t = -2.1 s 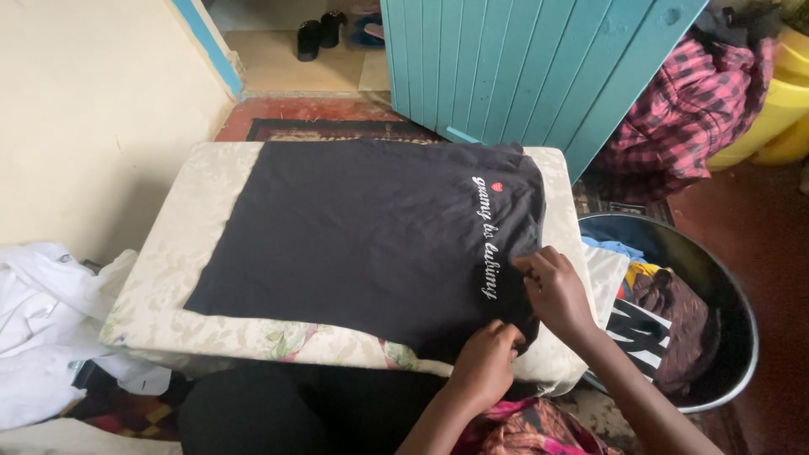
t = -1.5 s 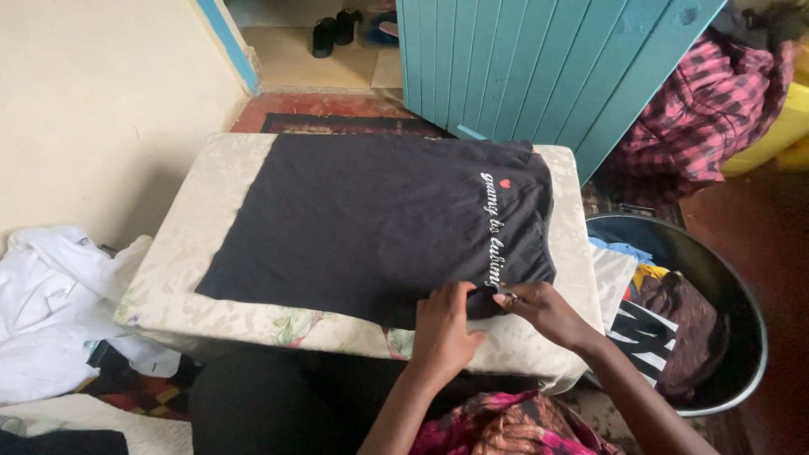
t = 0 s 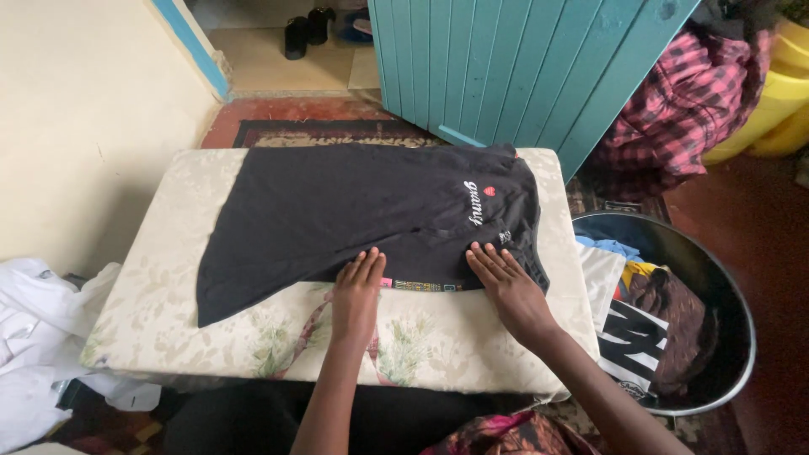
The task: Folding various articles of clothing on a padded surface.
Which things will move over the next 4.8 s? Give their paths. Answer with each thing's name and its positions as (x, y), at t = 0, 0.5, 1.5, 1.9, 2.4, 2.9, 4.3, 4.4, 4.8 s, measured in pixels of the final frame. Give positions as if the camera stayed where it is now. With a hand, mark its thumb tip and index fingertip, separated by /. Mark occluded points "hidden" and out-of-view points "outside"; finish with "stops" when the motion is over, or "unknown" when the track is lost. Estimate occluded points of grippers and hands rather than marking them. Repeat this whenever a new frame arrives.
black printed T-shirt: (373, 221) (380, 237) (392, 244) (400, 243) (396, 243) (392, 243) (371, 251) (370, 251) (380, 249)
left hand: (372, 281)/(382, 256) (358, 311)/(365, 282) (277, 326)/(273, 303) (238, 283)/(245, 267) (249, 281)/(216, 280) (243, 266)/(219, 253) (193, 274)/(187, 277) (196, 273)/(187, 275) (199, 288)/(185, 278)
right hand: (496, 284)/(470, 250) (531, 316)/(491, 279) (364, 297)/(354, 279) (364, 276)/(363, 272) (354, 283)/(356, 272) (351, 321)/(340, 303) (345, 290)/(352, 281) stops

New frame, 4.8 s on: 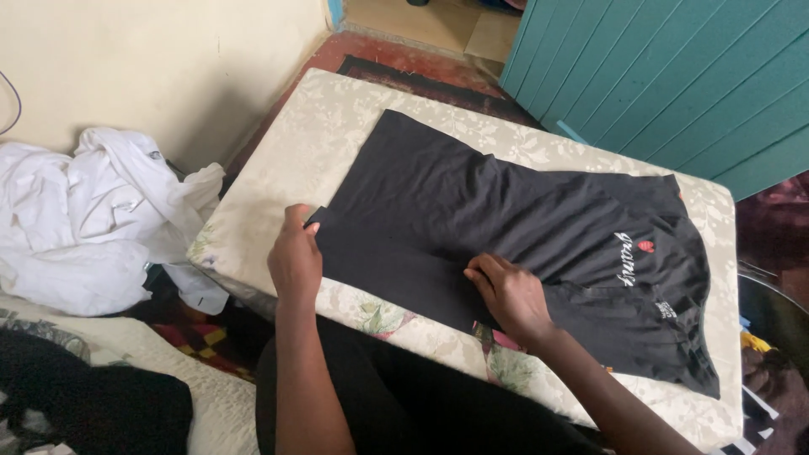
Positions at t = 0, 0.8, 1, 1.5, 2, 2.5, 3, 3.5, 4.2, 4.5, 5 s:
black printed T-shirt: (521, 248) (523, 251) (526, 251) (521, 249) (511, 259) (521, 262) (515, 260) (526, 261) (526, 260) (537, 265) (530, 261)
left hand: (314, 224)/(303, 208) (321, 225)/(304, 208) (332, 228)/(310, 207) (423, 252)/(371, 221) (543, 314)/(501, 258) (614, 377)/(597, 304) (627, 404)/(619, 323) (618, 379)/(614, 318) (610, 368)/(585, 298) (592, 348)/(563, 285) (463, 271)/(474, 259)
right hand: (469, 273)/(476, 270) (471, 270)/(477, 267) (473, 269)/(475, 265) (535, 280)/(541, 266) (675, 332)/(692, 335) (700, 367)/(709, 376) (678, 338)/(686, 350) (662, 344)/(683, 313) (658, 366)/(696, 322) (608, 341)/(637, 295) (528, 288)/(534, 281)

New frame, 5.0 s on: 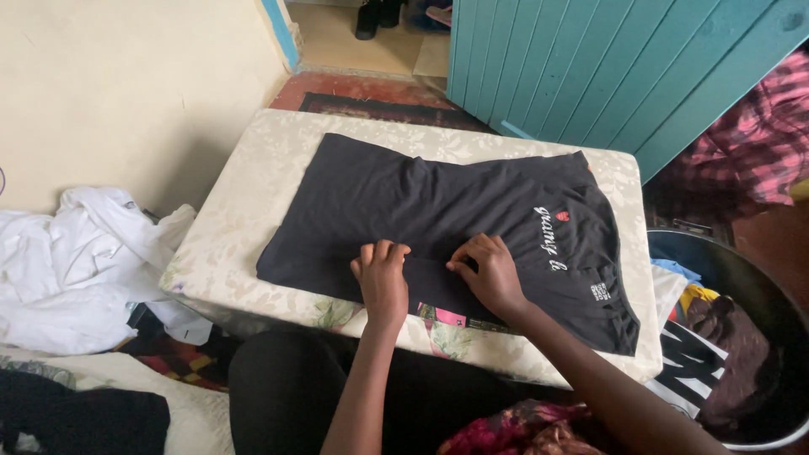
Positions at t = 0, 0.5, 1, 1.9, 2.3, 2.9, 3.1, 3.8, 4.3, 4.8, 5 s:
black printed T-shirt: (453, 240) (452, 244) (450, 246) (447, 243) (449, 244) (452, 248) (453, 248) (440, 239) (436, 242) (443, 243) (439, 256)
left hand: (398, 260)/(405, 248) (386, 266)/(385, 240) (339, 252)/(327, 232) (327, 238)/(323, 230) (320, 255)/(319, 237) (278, 266)/(258, 252) (276, 267)/(263, 264) (422, 262)/(414, 239) (505, 290)/(485, 253) (500, 276)/(486, 244) (502, 247)/(501, 207)
right hand: (452, 264)/(457, 257) (421, 283)/(404, 260) (390, 300)/(377, 261) (389, 299)/(374, 263) (389, 300)/(374, 263) (388, 302)/(375, 264) (388, 303)/(374, 265) (442, 254)/(434, 233) (574, 178)/(595, 167) (601, 199)/(606, 196) (607, 251)/(598, 246)

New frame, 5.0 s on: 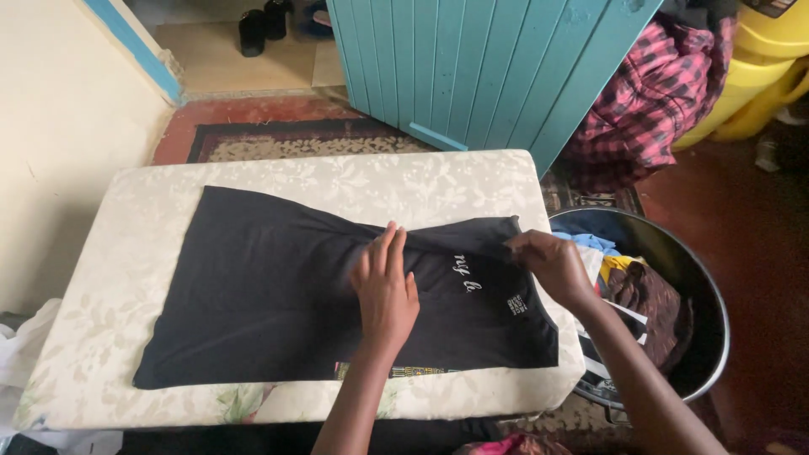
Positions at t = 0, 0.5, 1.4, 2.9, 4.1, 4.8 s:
black printed T-shirt: (348, 297) (344, 305) (360, 305) stops
left hand: (411, 274)/(400, 234) (426, 272)/(427, 270) (375, 275)/(379, 259) (290, 304)/(283, 295) (196, 292)/(198, 296) (187, 302)/(174, 285)
right hand: (518, 252)/(509, 249) (504, 233)/(525, 220) (401, 291)/(400, 273) (322, 297)/(321, 290) (319, 299)/(312, 295) (325, 304)/(314, 300)

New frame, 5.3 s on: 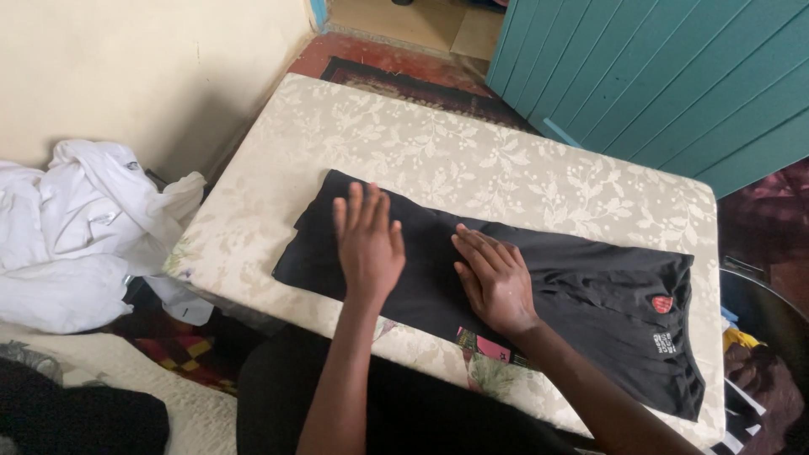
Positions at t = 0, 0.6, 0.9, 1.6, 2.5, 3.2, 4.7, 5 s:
left hand: (389, 221)/(374, 194) (389, 218)/(352, 189) (409, 226)/(374, 191) (501, 304)/(492, 284) (662, 359)/(682, 341) (608, 296)/(614, 265) (474, 284)/(451, 250) (468, 284)/(438, 246)
right hand: (458, 265)/(456, 237) (454, 268)/(460, 228) (451, 272)/(455, 227) (580, 280)/(577, 265) (672, 267)/(689, 268) (658, 274)/(665, 271) (523, 282)/(548, 243) (489, 278)/(511, 240)

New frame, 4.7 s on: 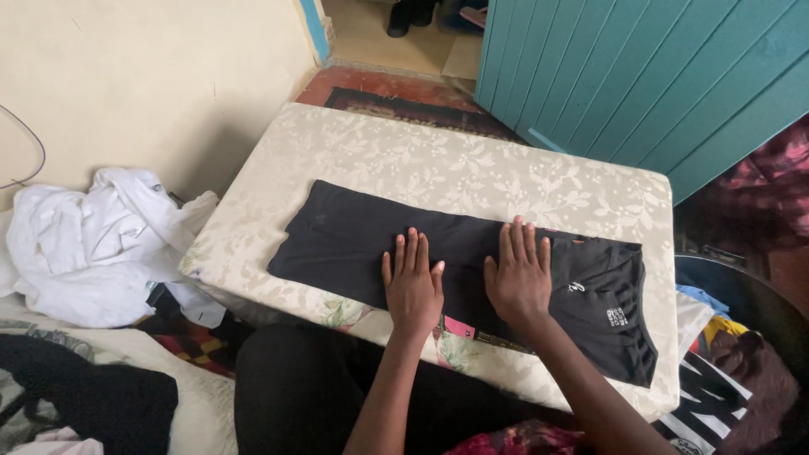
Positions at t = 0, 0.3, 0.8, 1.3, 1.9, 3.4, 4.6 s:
black printed T-shirt: (465, 276) (468, 274) (470, 277) (471, 277) (469, 278) (520, 291) (519, 291)
left hand: (442, 262)/(421, 235) (436, 262)/(409, 231) (410, 255)/(389, 227) (350, 243)/(323, 220) (317, 226)/(284, 227) (454, 299)/(450, 289) (465, 326)/(455, 286)
right hand: (486, 259)/(507, 225) (456, 258)/(474, 224) (434, 264)/(448, 228) (429, 265)/(439, 229) (422, 266)/(435, 229) (480, 253)/(482, 253) (477, 233)/(488, 233)

